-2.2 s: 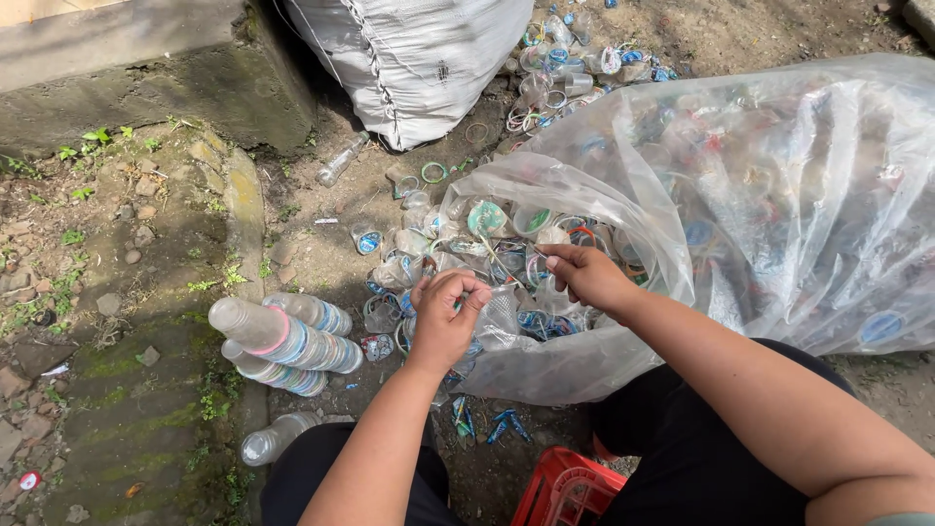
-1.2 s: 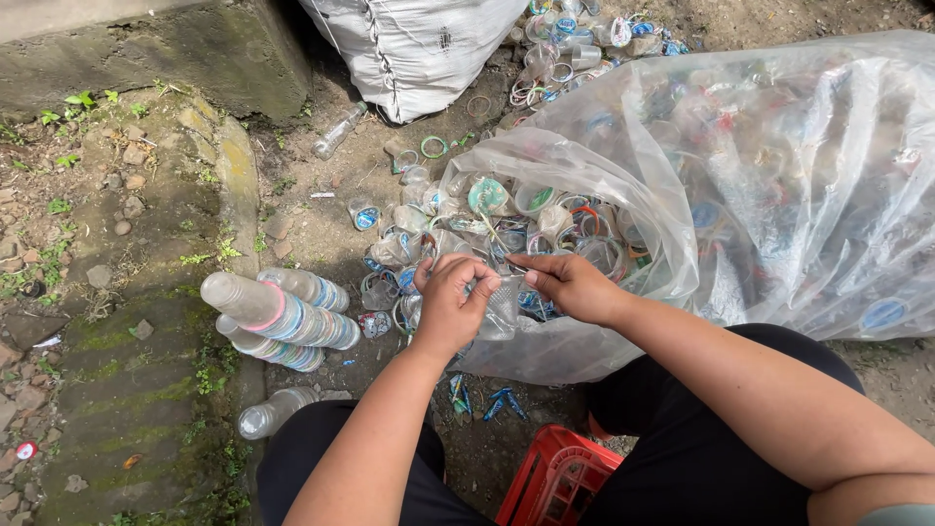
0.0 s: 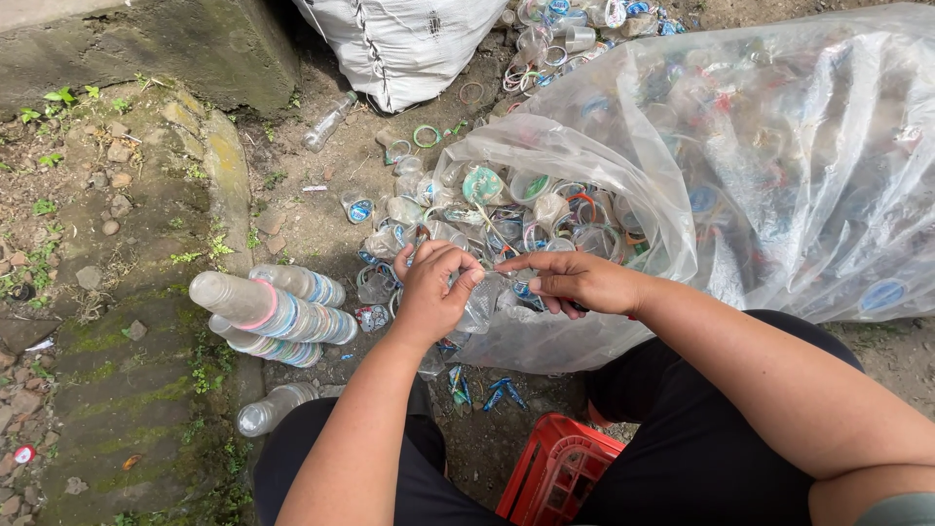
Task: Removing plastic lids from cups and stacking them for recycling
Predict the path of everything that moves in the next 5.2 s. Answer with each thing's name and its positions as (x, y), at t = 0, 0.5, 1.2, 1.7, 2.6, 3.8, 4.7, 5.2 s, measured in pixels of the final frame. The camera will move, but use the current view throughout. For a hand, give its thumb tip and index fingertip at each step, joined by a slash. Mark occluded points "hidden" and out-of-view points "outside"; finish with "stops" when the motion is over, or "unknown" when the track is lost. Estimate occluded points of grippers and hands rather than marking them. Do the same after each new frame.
red utility knife: (573, 302) (576, 303) (576, 312) (595, 294) (577, 296) (579, 281) (578, 296) (589, 288)
clear plastic cup: (479, 300) (481, 301) (478, 298) (491, 300) (481, 280) (484, 279) (503, 298) (494, 287)
left hand: (482, 269)/(478, 273) (481, 269)/(478, 274) (484, 272)/(480, 277) (492, 270)/(489, 274) (455, 252)/(461, 255) (460, 252)/(464, 256) (489, 272)/(491, 277) (465, 259)/(468, 267)
right hand: (538, 283)/(507, 270) (540, 282)/(507, 270) (529, 283)/(503, 270) (546, 247)/(523, 231) (537, 261)/(510, 240) (542, 245)/(519, 219) (539, 275)/(513, 263) (547, 258)/(516, 235)

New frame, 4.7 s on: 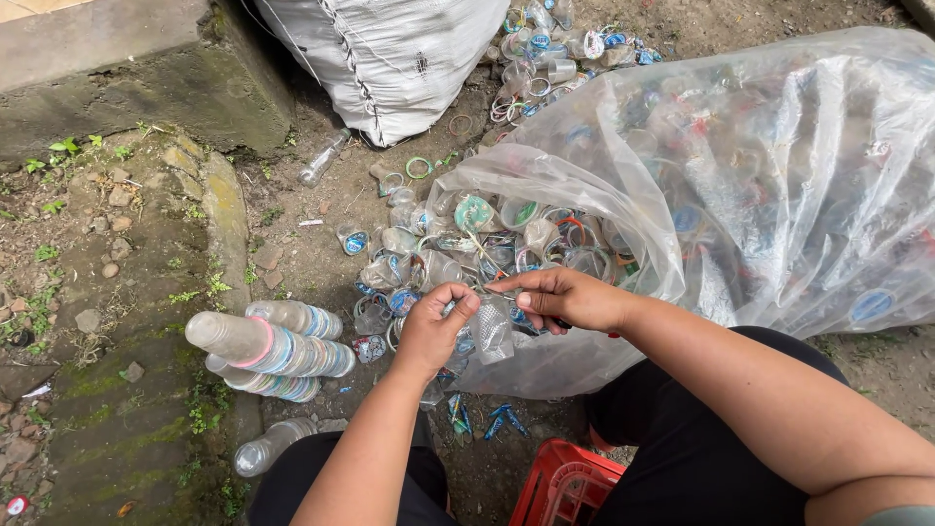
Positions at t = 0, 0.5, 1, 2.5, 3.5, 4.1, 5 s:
red utility knife: (562, 320) (572, 312) (565, 319) (582, 295) (569, 296) (557, 285) (572, 304)
clear plastic cup: (491, 324) (481, 314) (483, 321) (480, 304) (476, 270) (482, 267) (465, 272)
left hand: (476, 300)/(478, 305) (451, 288)/(454, 296) (459, 290)/(461, 300) (468, 293)/(465, 297) (475, 306)/(430, 248) (466, 289)/(452, 271) (449, 287)/(441, 285)
right hand: (523, 301)/(498, 290) (529, 284)/(498, 264) (520, 303)/(491, 277) (540, 257)/(528, 243) (539, 258)/(515, 250) (524, 293)/(519, 253) (533, 299)/(526, 273)

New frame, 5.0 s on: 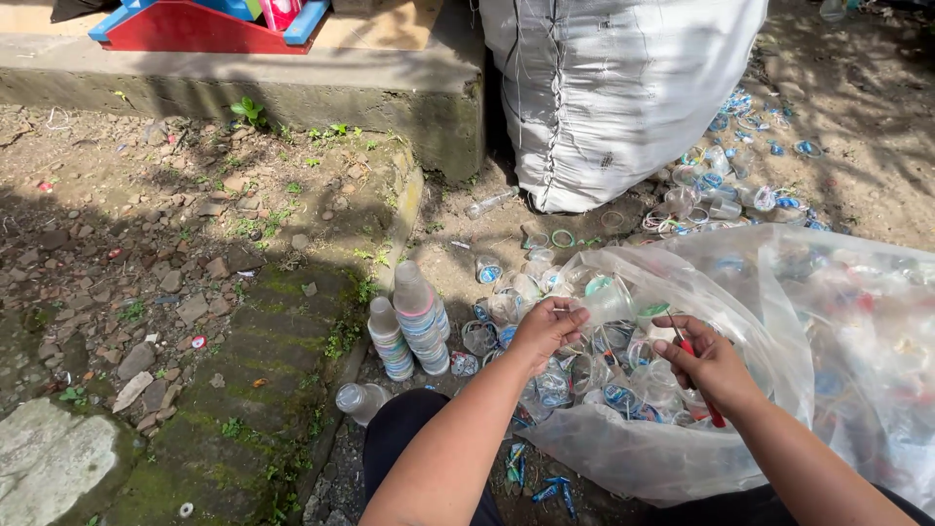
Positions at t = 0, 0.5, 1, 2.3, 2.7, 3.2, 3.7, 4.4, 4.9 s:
red utility knife: (692, 365) (727, 398) (725, 428) (656, 409) (663, 408) (632, 391) (638, 391) (638, 387) (642, 382)
clear plastic cup: (602, 304) (559, 290) (523, 304) (596, 343) (495, 348) (417, 360) (349, 295) (385, 309) (382, 306)
left hand: (585, 308)/(574, 307) (549, 297)/(536, 302) (509, 308)/(498, 316) (576, 357)/(564, 332) (480, 364)/(470, 361) (396, 382)/(401, 372) (347, 306)/(329, 288) (379, 315)/(382, 292) (385, 314)/(377, 288)
right hand: (658, 346)/(658, 324) (688, 356)/(688, 341) (707, 367)/(707, 358) (632, 357)/(629, 359) (634, 348)/(633, 349) (604, 343)/(595, 340) (608, 345)/(599, 345) (611, 347)/(602, 345) (609, 340)/(608, 339)

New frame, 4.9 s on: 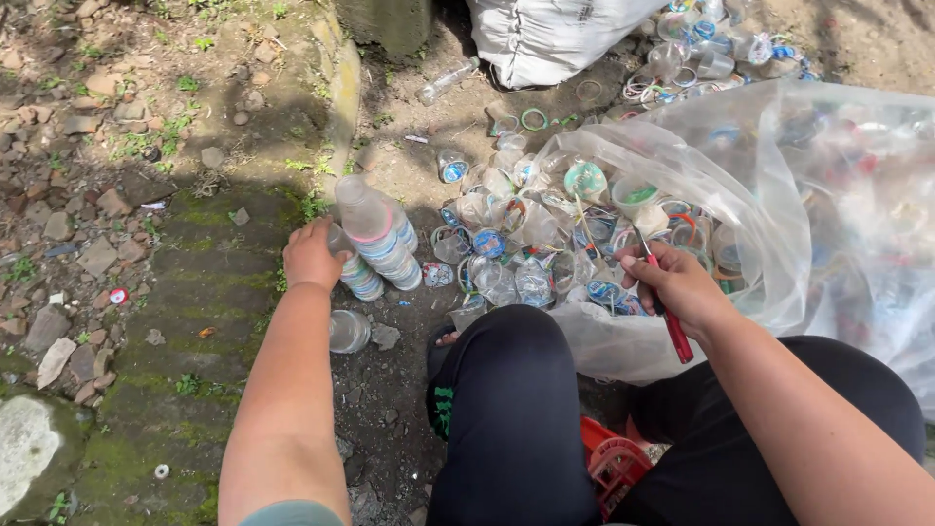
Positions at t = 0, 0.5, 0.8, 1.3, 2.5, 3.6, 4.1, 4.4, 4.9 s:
red utility knife: (666, 304) (725, 301) (780, 305) (671, 251) (648, 270) (650, 281) (712, 281) (694, 285) (691, 282)
plastic cup with blue lid: hidden hidden hidden hidden hidden (583, 227) (653, 209) (650, 204) (638, 192)
left hand: (345, 252)/(328, 221) (365, 260)/(351, 241) (602, 207)/(608, 181) (566, 205)/(564, 193) (582, 230)/(577, 214) (586, 238)/(583, 224) (681, 266)/(617, 195) (668, 251)/(641, 196) (661, 232)/(644, 184)
right hand: (626, 259)/(622, 257) (713, 243)/(693, 246) (778, 241)/(747, 250) (647, 268)/(661, 250) (642, 286)/(647, 273) (644, 297)/(653, 278) (682, 232)/(681, 232) (673, 238)/(669, 252) (670, 241)/(662, 238)

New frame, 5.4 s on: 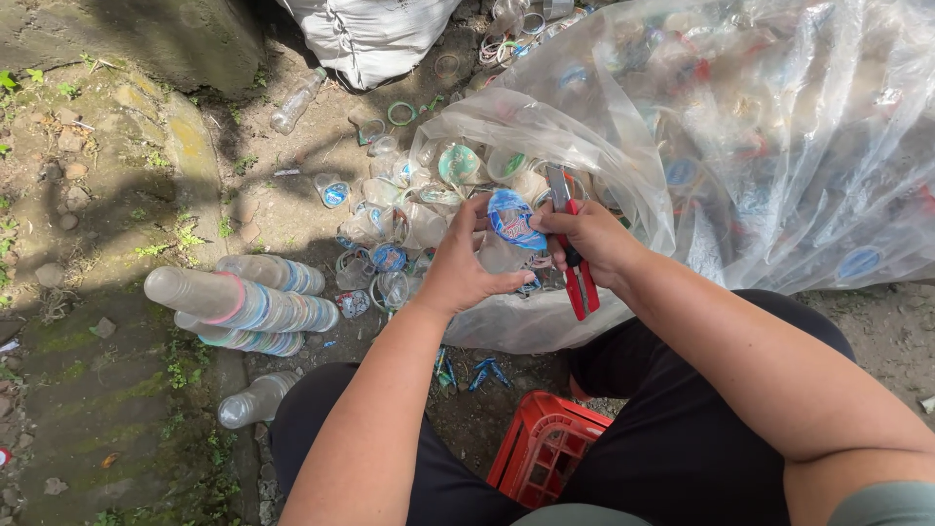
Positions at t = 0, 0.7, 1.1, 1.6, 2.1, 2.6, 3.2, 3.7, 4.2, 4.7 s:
red utility knife: (571, 251) (573, 238) (566, 221) (558, 303) (549, 307) (507, 258) (507, 250) (522, 242) (515, 248) (553, 279)
plastic cup with blue lid: (508, 231) (509, 236) (500, 230) (481, 223) (475, 223) (480, 226) (475, 221) (480, 222) (490, 233) (498, 234)
left hand: (533, 282)/(496, 198) (534, 270)/(504, 193) (516, 256)/(489, 197) (483, 224)/(476, 198) (461, 211)/(469, 186) (470, 211)/(477, 194) (470, 206)/(465, 192) (508, 241)/(468, 193) (475, 235)/(467, 214) (489, 239)/(481, 225)
right hand: (538, 223)/(537, 224) (534, 223)/(538, 223) (538, 214)/(539, 202) (523, 258)/(509, 233) (517, 262)/(503, 234) (514, 258)/(501, 235) (518, 253)/(498, 234) (530, 239)/(508, 220) (515, 247)/(503, 213) (515, 243)/(502, 215)

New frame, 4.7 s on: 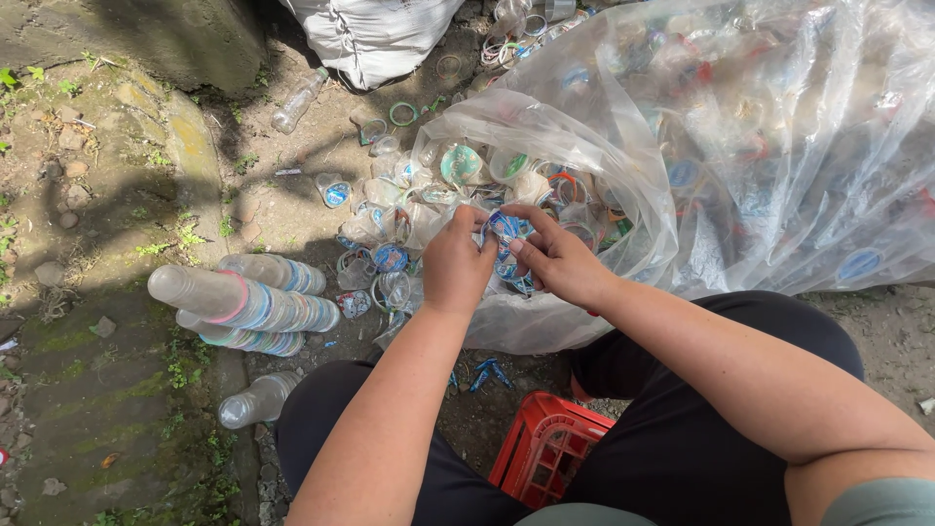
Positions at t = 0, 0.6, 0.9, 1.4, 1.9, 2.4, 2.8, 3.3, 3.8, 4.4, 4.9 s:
red utility knife: (555, 278) (549, 277) (511, 238) (511, 236) (557, 281) (552, 276) (510, 238) (546, 208) (551, 269) (530, 240) (544, 249)
left hand: (490, 237)/(483, 223) (489, 234)/(482, 225) (489, 235)/(482, 228) (485, 230)/(482, 226) (486, 232)/(484, 227) (489, 235)/(463, 212) (492, 237)/(472, 213) (479, 230)/(462, 215) (483, 238)/(476, 212) (489, 240)/(484, 227) (479, 238)/(475, 229)
right hand: (517, 241)/(504, 214) (515, 239)/(500, 212) (514, 242)/(496, 218) (521, 238)/(497, 220) (522, 234)/(502, 209) (519, 237)/(499, 210) (514, 239)/(495, 221) (550, 205)/(537, 193) (521, 237)/(517, 190) (531, 228)/(507, 215) (526, 245)/(500, 219)

